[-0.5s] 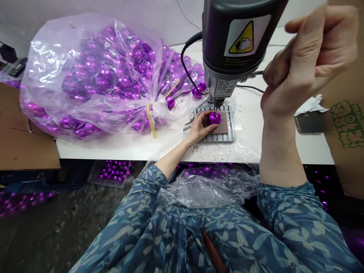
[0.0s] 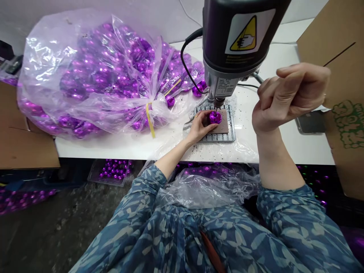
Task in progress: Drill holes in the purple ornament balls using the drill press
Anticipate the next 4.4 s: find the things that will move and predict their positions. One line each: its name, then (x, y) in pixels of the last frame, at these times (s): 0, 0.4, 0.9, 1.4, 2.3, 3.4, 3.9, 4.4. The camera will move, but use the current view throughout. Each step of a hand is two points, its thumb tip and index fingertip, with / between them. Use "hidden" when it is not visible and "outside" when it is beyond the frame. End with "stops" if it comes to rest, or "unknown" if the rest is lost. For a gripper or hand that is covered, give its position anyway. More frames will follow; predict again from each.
drill press feed lever: (259, 79) (255, 82) (265, 67) (265, 65) (264, 68) (257, 80) (264, 67) (264, 65)
purple ornament ball: (215, 118) (215, 119) (212, 160) hidden hidden hidden hidden hidden
purple ornament ball: (197, 91) (197, 91) (197, 91) (198, 88) (213, 116) (215, 117) (213, 122) hidden
left hand: (218, 125)/(213, 113) (218, 125)/(213, 112) (206, 149)/(205, 139) (204, 87)/(201, 85) (215, 119)/(211, 110) (219, 123)/(213, 113) (217, 129)/(211, 118) (178, 102)/(181, 99)
right hand: (299, 73)/(275, 77) (288, 91)/(270, 89) outside/(292, 6) outside/(294, 14) outside/(293, 18) (292, 86)/(273, 86) outside/(299, 6) outside/(301, 4)

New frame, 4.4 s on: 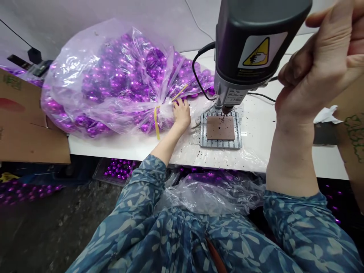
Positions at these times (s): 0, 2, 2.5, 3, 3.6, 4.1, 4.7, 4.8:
purple ornament ball: hidden hidden hidden hidden (194, 111) (210, 123) (219, 124) (221, 125)
left hand: (186, 107)/(188, 105) (95, 157)/(92, 157) (187, 120)/(191, 117) (189, 102)/(190, 88) (194, 109)/(196, 101) (212, 124)/(208, 116) (224, 130)/(221, 117) (224, 131)/(222, 118)

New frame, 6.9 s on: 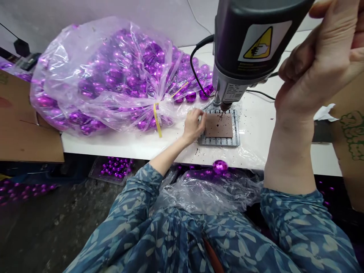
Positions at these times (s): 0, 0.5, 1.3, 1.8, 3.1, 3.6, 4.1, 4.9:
drill press feed lever: (275, 74) (276, 74) (276, 76) (275, 77) (265, 89) (276, 75) (277, 73) (275, 76)
purple ornament ball: (191, 97) (194, 95) (219, 118) (223, 122) (222, 123) (221, 135) (209, 170) hidden
purple ornament ball: (204, 94) (204, 94) (204, 94) (204, 94) (204, 94) (204, 94) (208, 105) (212, 117)
left hand: (205, 114)/(203, 118) (198, 99)/(197, 97) (218, 118)/(216, 109) (222, 130)/(219, 115) (223, 129)/(219, 116) (215, 135)/(206, 132) unknown
right hand: outside/(314, 18) outside/(312, 21) outside/(308, 25) outside/(308, 27) (299, 97)/(274, 96) outside/(317, 15) outside/(316, 20) outside/(312, 20)

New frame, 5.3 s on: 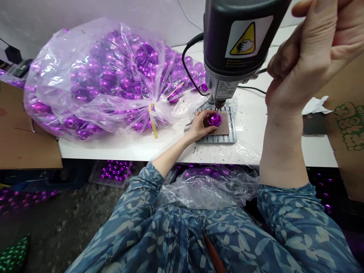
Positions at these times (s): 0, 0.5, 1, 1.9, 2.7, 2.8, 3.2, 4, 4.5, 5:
drill press feed lever: (263, 71) (259, 77) (257, 82) hidden (259, 75) (258, 79) (256, 84) (270, 62) stops
purple ornament ball: (214, 119) (215, 119) (216, 120) (214, 121) (214, 119) (214, 119) (214, 118) (202, 171) hidden hidden
left hand: (217, 127)/(214, 113) (220, 128)/(216, 113) (220, 128)/(216, 113) (220, 128)/(215, 114) (221, 127)/(216, 113) (221, 127)/(216, 113) (220, 127)/(216, 114) (202, 189)/(208, 182) unknown
right hand: outside/(294, 18) (312, 41)/(282, 53) (297, 85)/(274, 87) unknown

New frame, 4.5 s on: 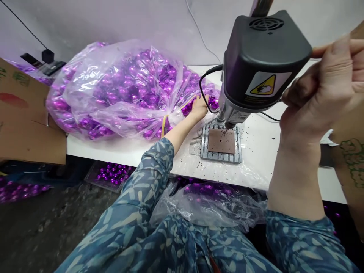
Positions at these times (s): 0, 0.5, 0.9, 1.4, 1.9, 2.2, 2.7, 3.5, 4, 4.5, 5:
drill press feed lever: (281, 99) (281, 100) (280, 101) (278, 103) (279, 106) (278, 106) (279, 107) (269, 116) (273, 108) (277, 103) (277, 103)
purple ornament ball: hidden hidden (193, 132) (205, 136) (214, 136) (218, 134) (222, 136) (222, 137) (222, 137) (206, 193) hidden
right hand: outside/(311, 58) (344, 30)/(307, 61) outside/(310, 61) outside/(306, 62) (358, 50)/(311, 63) (361, 50)/(311, 63) outside/(303, 70) (308, 125)/(284, 120) (332, 62)/(305, 79) (329, 37)/(305, 62) (347, 36)/(309, 62)

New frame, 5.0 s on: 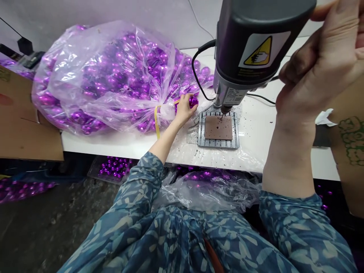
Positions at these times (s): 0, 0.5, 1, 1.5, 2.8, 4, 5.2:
drill press feed lever: (276, 78) (275, 79) (276, 81) (269, 87) (274, 80) (274, 81) (270, 87)
purple ornament ball: (179, 106) (213, 119) (220, 124) (220, 124) (212, 143) hidden hidden
purple ornament ball: (193, 101) (193, 101) (193, 101) (193, 101) (193, 101) (209, 116) (220, 124)
left hand: (196, 106)/(195, 98) (214, 122)/(211, 112) (223, 132)/(219, 118) (223, 132)/(218, 118) (218, 153)/(216, 141) (210, 115)/(206, 108) (222, 132)/(220, 118)
right hand: outside/(314, 21) outside/(309, 22) outside/(310, 22) (334, 50)/(300, 61) outside/(308, 28) outside/(308, 31) (338, 44)/(300, 59)

